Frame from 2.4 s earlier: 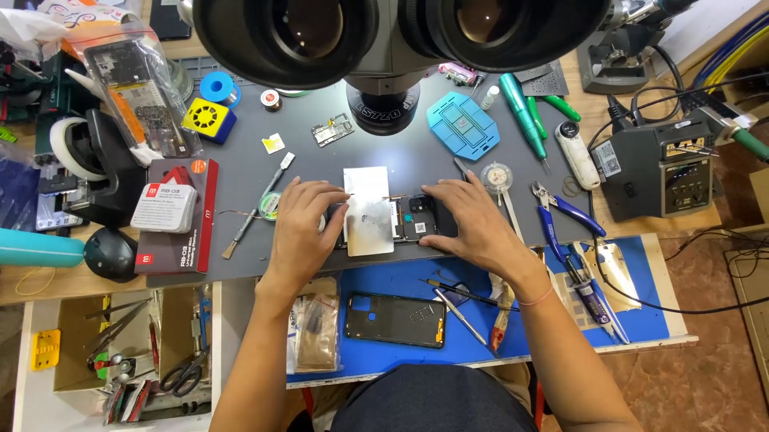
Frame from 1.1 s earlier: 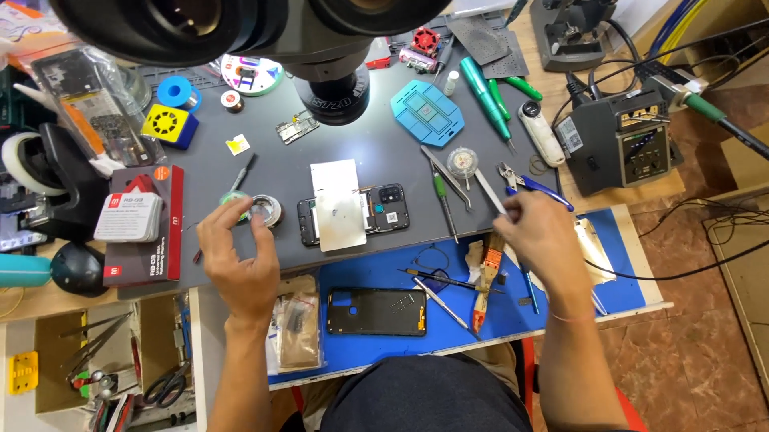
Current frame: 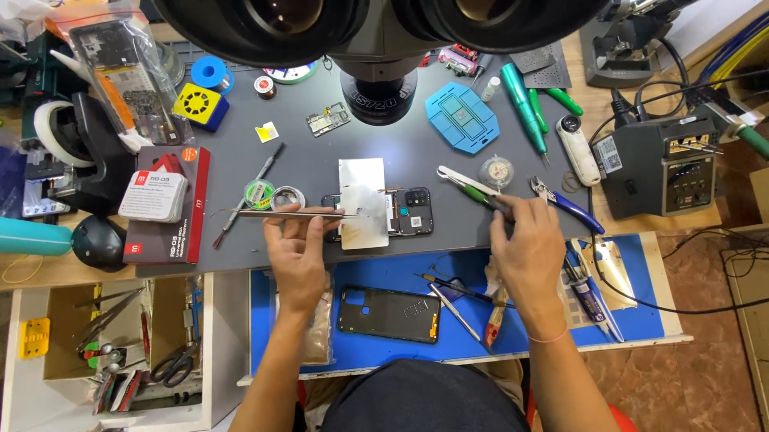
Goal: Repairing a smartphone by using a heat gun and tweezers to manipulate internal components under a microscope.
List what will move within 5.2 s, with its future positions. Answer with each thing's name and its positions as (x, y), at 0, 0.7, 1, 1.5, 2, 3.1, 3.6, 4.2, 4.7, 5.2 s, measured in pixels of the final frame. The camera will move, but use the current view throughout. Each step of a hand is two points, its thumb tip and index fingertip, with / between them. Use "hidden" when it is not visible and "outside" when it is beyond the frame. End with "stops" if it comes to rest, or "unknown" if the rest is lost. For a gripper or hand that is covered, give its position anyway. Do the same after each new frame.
straight metal tweezers: (294, 214) (324, 247) (327, 246) (325, 246) (325, 245) (344, 195) stops
left hand: (318, 221)/(299, 207) (345, 240)/(325, 236) (345, 239)/(327, 235) (341, 239)/(325, 235) (342, 238)/(325, 233) (350, 197)/(348, 186) stops
right hand: (500, 215)/(503, 203) (448, 216)/(443, 202) stops

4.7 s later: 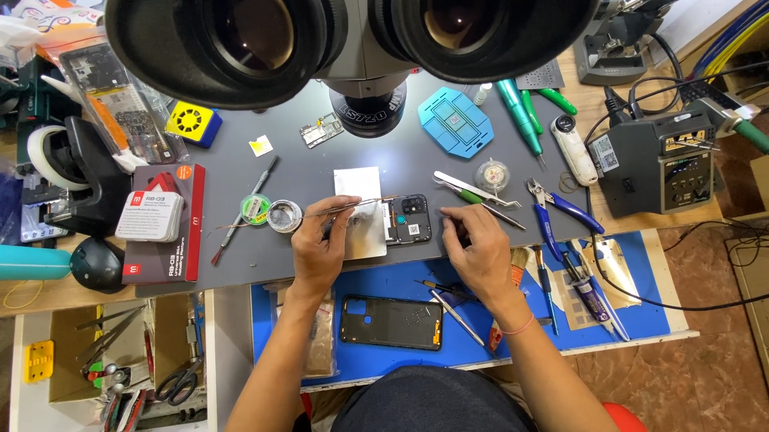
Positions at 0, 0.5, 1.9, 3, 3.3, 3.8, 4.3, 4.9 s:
green-grip precision knife: (489, 208) (489, 208) (489, 208) (481, 203) (481, 203) (482, 217) (438, 221) (435, 221)
right hand: (447, 220)/(440, 211) (447, 221)/(440, 212) (446, 221)/(441, 213) (474, 206)/(484, 198) (476, 201)/(484, 199) (462, 216)/(463, 192) (416, 220)/(417, 207) (419, 217)/(417, 205)

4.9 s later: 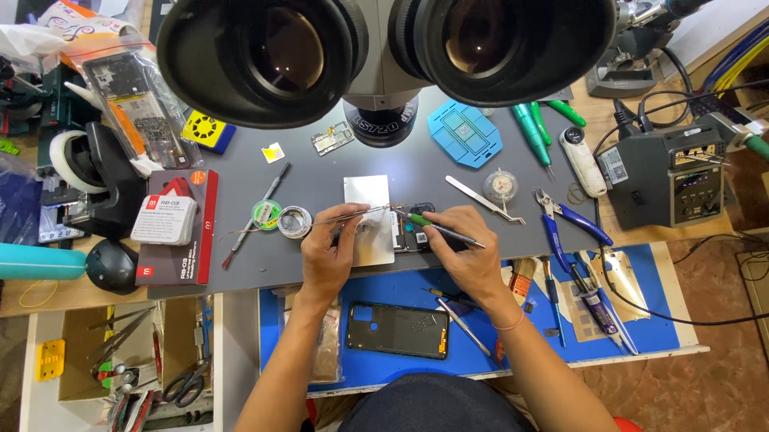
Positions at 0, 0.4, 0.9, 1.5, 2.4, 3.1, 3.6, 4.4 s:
straight metal tweezers: (350, 215) (350, 215) (350, 215) (350, 214) (344, 216) (333, 214) stops

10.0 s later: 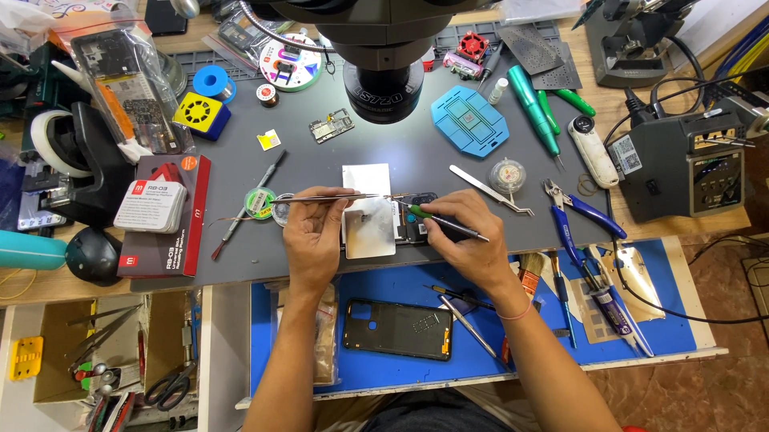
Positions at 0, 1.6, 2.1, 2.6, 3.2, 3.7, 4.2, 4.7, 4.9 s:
green-grip precision knife: (447, 221) (481, 322) stops
black and teal heat gun: hidden outside (701, 70) (665, 158) (507, 175) (504, 177) (496, 175) stops
right hand: (424, 216)/(424, 207) (656, 82)/(706, 53) unknown

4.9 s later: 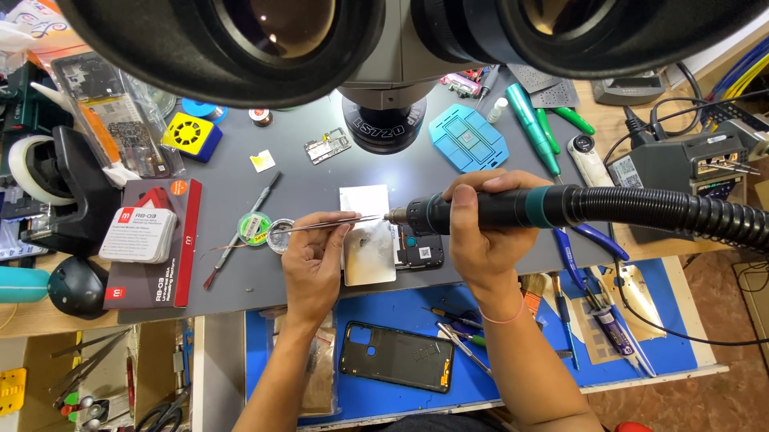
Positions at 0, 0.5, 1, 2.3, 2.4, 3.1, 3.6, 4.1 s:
left hand: (342, 228)/(337, 217) (342, 229)/(337, 218) (342, 228)/(337, 218) (342, 228)/(336, 216) (341, 228)/(336, 216) (341, 228)/(335, 216) (345, 230)/(342, 220) (351, 230)/(350, 226)

